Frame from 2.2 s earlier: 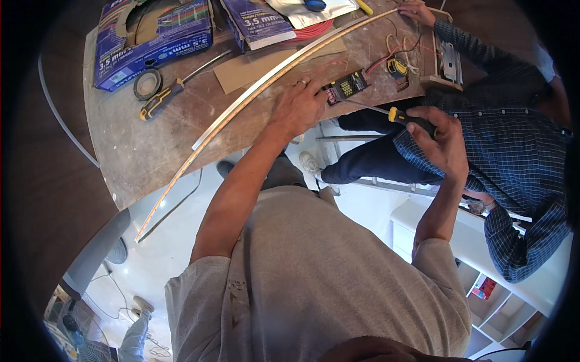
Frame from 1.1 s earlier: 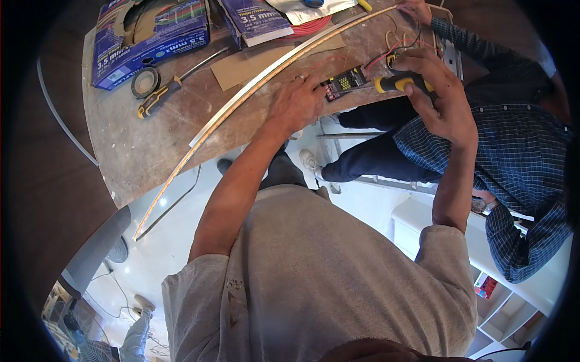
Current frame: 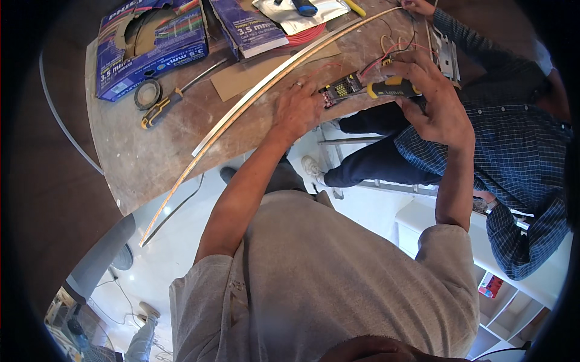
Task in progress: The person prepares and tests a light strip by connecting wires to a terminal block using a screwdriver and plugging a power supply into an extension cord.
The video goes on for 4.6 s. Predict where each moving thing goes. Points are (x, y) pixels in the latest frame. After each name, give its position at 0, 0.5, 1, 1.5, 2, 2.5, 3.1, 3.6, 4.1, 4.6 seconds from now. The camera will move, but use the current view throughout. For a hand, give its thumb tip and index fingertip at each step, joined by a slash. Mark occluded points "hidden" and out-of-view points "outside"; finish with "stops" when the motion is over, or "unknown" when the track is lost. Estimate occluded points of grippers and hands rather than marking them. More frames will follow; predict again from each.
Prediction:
black and yellow screwdriver: (376, 90) (379, 91) (383, 90) (399, 93) (415, 91) (405, 88) (415, 89) (405, 84) (414, 62) (423, 61)
right hand: (403, 97)/(389, 68) (401, 94)/(394, 73) (395, 83)/(392, 64) (398, 93)/(389, 69) (388, 94)/(384, 68) (387, 94)/(385, 68) (393, 98)/(391, 76) (390, 91)/(399, 83) (390, 73)/(392, 64) (395, 79)/(397, 61)

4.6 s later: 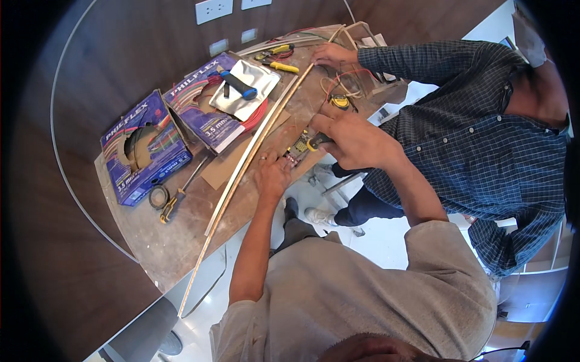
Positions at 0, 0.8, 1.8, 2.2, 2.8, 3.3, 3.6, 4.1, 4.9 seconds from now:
black and yellow screwdriver: (314, 143) (365, 71) (324, 88) (325, 85) (307, 86) stops
black power supply with wires: (298, 149) (299, 147) (305, 149) (305, 149) (305, 149) (305, 149) (305, 149) (305, 149) (302, 163)
long thin LED light strip: (243, 170) (243, 170) (256, 146) (252, 146) (264, 133) (267, 138) (270, 137) (239, 159) (228, 200)
left hand: (289, 164)/(287, 162) (285, 168)/(284, 164) (271, 135)/(267, 130) (269, 136)/(263, 135) (237, 208)/(234, 202) (231, 217)/(229, 209) (232, 217)/(229, 210) (226, 188)/(222, 184) (253, 180)/(250, 172)
right hand: (325, 145)/(323, 126) (363, 85)/(361, 81) (317, 95)/(327, 87) (316, 88)/(327, 84) (342, 37)/(324, 43) (336, 41)/(323, 42) (338, 42)/(329, 41) (314, 78)/(311, 76) (319, 151)/(296, 142)

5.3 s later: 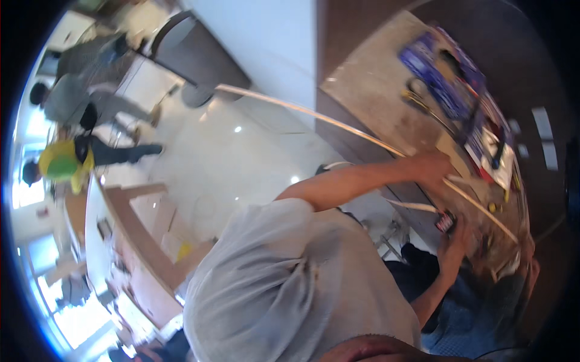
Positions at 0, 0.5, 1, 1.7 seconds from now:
black power supply with wires: (447, 222) (410, 223) (385, 229) (443, 276)
long thin LED light strip: (395, 151) (436, 193) (419, 192) (412, 176)
left hand: (435, 185)/(438, 176) (379, 167)/(383, 163) (342, 160)/(345, 158) (279, 145)/(282, 142)
right hand: (446, 235)/(458, 213) (409, 232)/(427, 215) (376, 238)/(403, 227) (428, 273)/(460, 271)

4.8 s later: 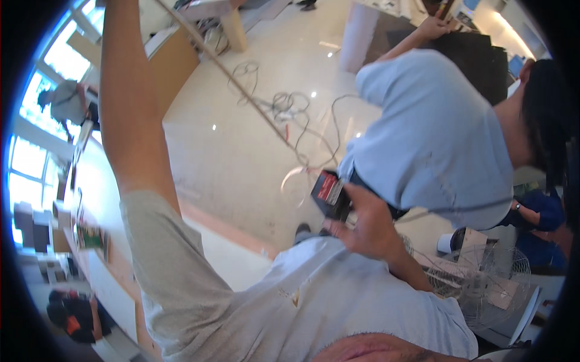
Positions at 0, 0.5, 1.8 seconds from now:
black power supply with wires: (333, 196) (334, 124) outside
long thin LED light strip: (208, 52) (239, 3) hidden
right hand: (330, 220)/(338, 191) (329, 135)/(339, 123) outside

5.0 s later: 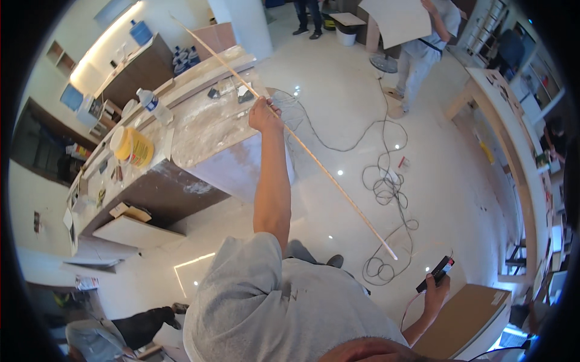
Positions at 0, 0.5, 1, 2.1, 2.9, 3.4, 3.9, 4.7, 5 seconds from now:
black power supply with wires: (436, 274) (448, 161) (348, 50) (223, 88) (231, 86) stops
long thin LED light strip: (288, 129) (255, 103) (233, 114) (210, 104) stops
left hand: (262, 94)/(263, 95) (230, 75)/(233, 77) (209, 78)/(210, 79) (199, 103)/(191, 104) (436, 51)/(443, 52) (388, 66)/(379, 67) (361, 49)/(352, 56) (360, 48)/(357, 53) (363, 62)/(360, 67)
right hand: (429, 274)/(437, 273) (444, 170)/(455, 159) (356, 68)/(361, 48) (235, 99)/(233, 88) (420, 176)/(424, 177) (390, 138)/(391, 141) (391, 92)/(396, 97) (384, 71)/(387, 74) (379, 78)/(382, 81)

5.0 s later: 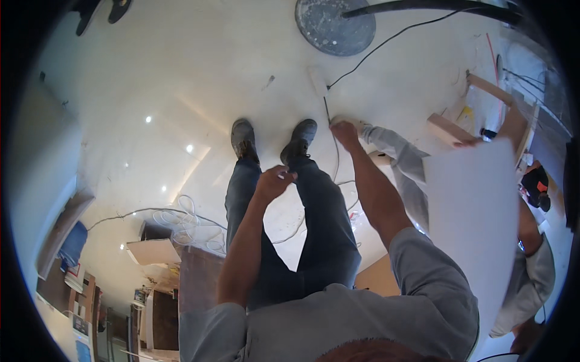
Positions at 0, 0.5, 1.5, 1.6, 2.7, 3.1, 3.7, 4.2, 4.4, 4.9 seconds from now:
white extension power strip: (318, 81) (321, 76) (319, 140) (319, 143) (283, 209) (312, 295) (328, 340) (333, 353) outside outside
black fan plug with cord: (329, 87) (339, 79) (338, 154) (338, 156) (340, 158) hidden hidden hidden hidden hidden
left hand: (297, 175)/(287, 169) (309, 167)/(299, 157) (326, 143)/(318, 125) (327, 145)/(320, 128) (305, 193)/(289, 173) (263, 284)/(246, 266) (363, 259)/(350, 257) (335, 351)/(335, 347) outside outside
right hand: (330, 124)/(337, 125) (317, 79)/(325, 76) (341, 134)/(343, 145) (336, 142)/(344, 148) (338, 169)/(325, 146) (334, 210)/(324, 180) (266, 245)/(262, 230) (198, 285)/(194, 278) (229, 298)/(228, 292) (303, 296)/(307, 293)

